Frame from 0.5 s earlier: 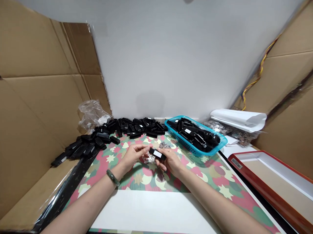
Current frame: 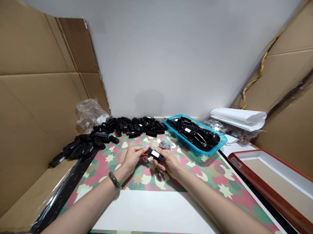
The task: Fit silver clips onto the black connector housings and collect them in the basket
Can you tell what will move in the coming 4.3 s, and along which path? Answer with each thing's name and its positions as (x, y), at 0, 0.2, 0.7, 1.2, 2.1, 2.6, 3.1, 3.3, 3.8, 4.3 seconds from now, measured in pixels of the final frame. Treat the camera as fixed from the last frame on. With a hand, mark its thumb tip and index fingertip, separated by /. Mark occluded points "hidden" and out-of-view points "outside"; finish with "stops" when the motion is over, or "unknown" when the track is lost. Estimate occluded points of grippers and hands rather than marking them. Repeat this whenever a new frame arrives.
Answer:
black connector housing: (156, 155) (155, 154) (148, 151) (142, 143) (153, 151) (149, 151) (151, 151) (154, 150) stops
left hand: (150, 147)/(151, 152) (149, 146)/(152, 149) (152, 153)/(151, 150) (144, 145)/(145, 140) (152, 155)/(152, 148) (151, 155)/(152, 148) (151, 154)/(152, 148) (152, 153)/(152, 147) (151, 148)/(153, 149) (152, 150)/(153, 145)
right hand: (155, 148)/(154, 158) (155, 147)/(154, 157) (158, 145)/(156, 151) (159, 147)/(157, 149) (154, 147)/(155, 149) (153, 149)/(153, 151) (154, 150)/(151, 150) (157, 145)/(154, 140) (156, 147)/(151, 150) (156, 147)/(152, 146)

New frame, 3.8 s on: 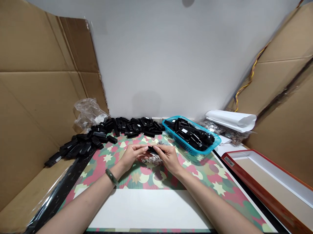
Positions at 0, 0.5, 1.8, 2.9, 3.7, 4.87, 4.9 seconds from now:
black connector housing: (152, 150) (153, 149) (155, 156) (153, 150) (154, 148) (167, 133) (173, 132)
left hand: (149, 148)/(151, 149) (150, 149)/(152, 145) (150, 154)/(153, 152) (148, 150)/(146, 141) (148, 151)/(148, 139) (144, 144)/(143, 139) (144, 144)/(143, 139)
right hand: (154, 146)/(149, 149) (155, 146)/(151, 145) (152, 157)/(146, 151) (152, 153)/(151, 139) (153, 151)/(154, 146) (168, 136)/(170, 134) (171, 133)/(173, 132)

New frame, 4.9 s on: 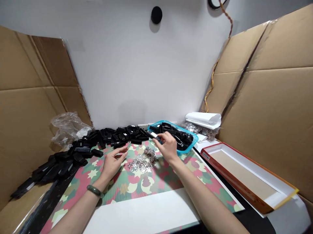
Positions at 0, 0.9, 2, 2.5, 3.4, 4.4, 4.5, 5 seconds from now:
black connector housing: (156, 136) (166, 130) hidden hidden hidden hidden hidden hidden
black connector housing: hidden hidden (139, 141) (135, 149) (138, 158) (132, 152) (129, 150) (128, 151)
left hand: (129, 152)/(128, 148) (129, 156)/(132, 154) (140, 144)/(143, 140) (135, 146)/(133, 143) (136, 160)/(138, 153) (129, 152)/(127, 148) (127, 150)/(124, 147) (128, 151)/(127, 147)
right hand: (154, 138)/(156, 137) (164, 130)/(168, 126) (151, 151)/(152, 153) (145, 155)/(143, 151) (142, 160)/(143, 158) (139, 162)/(139, 165) (139, 165)/(137, 166) (139, 165)/(138, 166)

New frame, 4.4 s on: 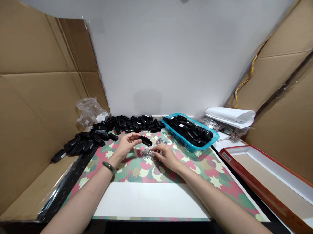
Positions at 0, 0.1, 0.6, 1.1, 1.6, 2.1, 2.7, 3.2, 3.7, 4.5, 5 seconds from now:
black connector housing: (146, 140) (143, 138) (142, 139) (142, 139) (147, 142) (144, 141) (140, 146) (140, 145) (141, 145) (146, 144) (147, 144)
small silver clip: hidden hidden hidden (151, 143) (149, 143) (153, 141) (150, 151) hidden hidden hidden hidden
small silver clip: hidden hidden hidden hidden hidden hidden hidden hidden (159, 139) (155, 140) (147, 147)
left hand: (143, 140)/(141, 136) (141, 139)/(138, 135) (142, 139)/(141, 135) (143, 142)/(143, 137) (145, 145)/(148, 141) (145, 143)/(147, 138) (143, 145)/(145, 141) (143, 145)/(145, 141) (145, 145)/(147, 142) (145, 146)/(149, 141) (148, 148)/(150, 143)
right hand: (152, 151)/(151, 154) (151, 154)/(150, 155) (151, 154)/(150, 155) (150, 143)/(151, 145) (148, 143)/(150, 143) (153, 140)/(154, 141) (152, 151)/(152, 152) (163, 140)/(161, 138) (159, 140)/(160, 143) (155, 138)/(157, 142) (146, 149)/(149, 148)

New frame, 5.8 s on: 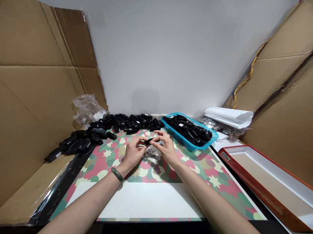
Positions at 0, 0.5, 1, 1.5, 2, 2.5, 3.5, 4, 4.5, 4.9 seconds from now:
black connector housing: (151, 141) (152, 141) (153, 140) (154, 141) (152, 140) (152, 147) (153, 150) (152, 146) (153, 145) (152, 142)
right hand: (150, 141)/(151, 143) (147, 143)/(148, 144) (148, 143)/(149, 144) (153, 138)/(153, 138) (155, 136)/(152, 142) (149, 148)/(145, 142) (147, 152)/(145, 145) (148, 151)/(145, 143) (149, 148)/(149, 139) (152, 141)/(148, 144)

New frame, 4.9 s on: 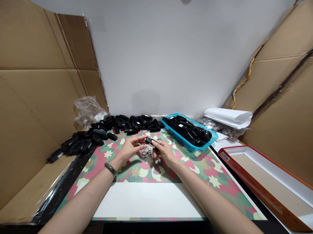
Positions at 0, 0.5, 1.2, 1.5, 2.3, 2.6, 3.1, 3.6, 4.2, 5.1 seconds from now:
black connector housing: (152, 142) (150, 146) (152, 145) (151, 145) (149, 144) (139, 140) (141, 143) (142, 144) (146, 144) (147, 144)
left hand: (148, 146)/(148, 136) (146, 141)/(147, 141) (144, 138)/(145, 140) (146, 140)/(146, 139) (153, 150)/(154, 140) (144, 140)/(145, 136) (146, 143)/(148, 139) (144, 145)/(147, 140) (146, 146)/(148, 142) (147, 147)/(147, 144)
right hand: (151, 141)/(148, 145) (150, 141)/(156, 153) (152, 139)/(147, 146) (153, 138)/(148, 148) (153, 141)/(154, 146) (152, 145)/(152, 147) (150, 151)/(149, 155) (154, 141)/(154, 144) (152, 141)/(154, 143) (150, 144)/(152, 146)

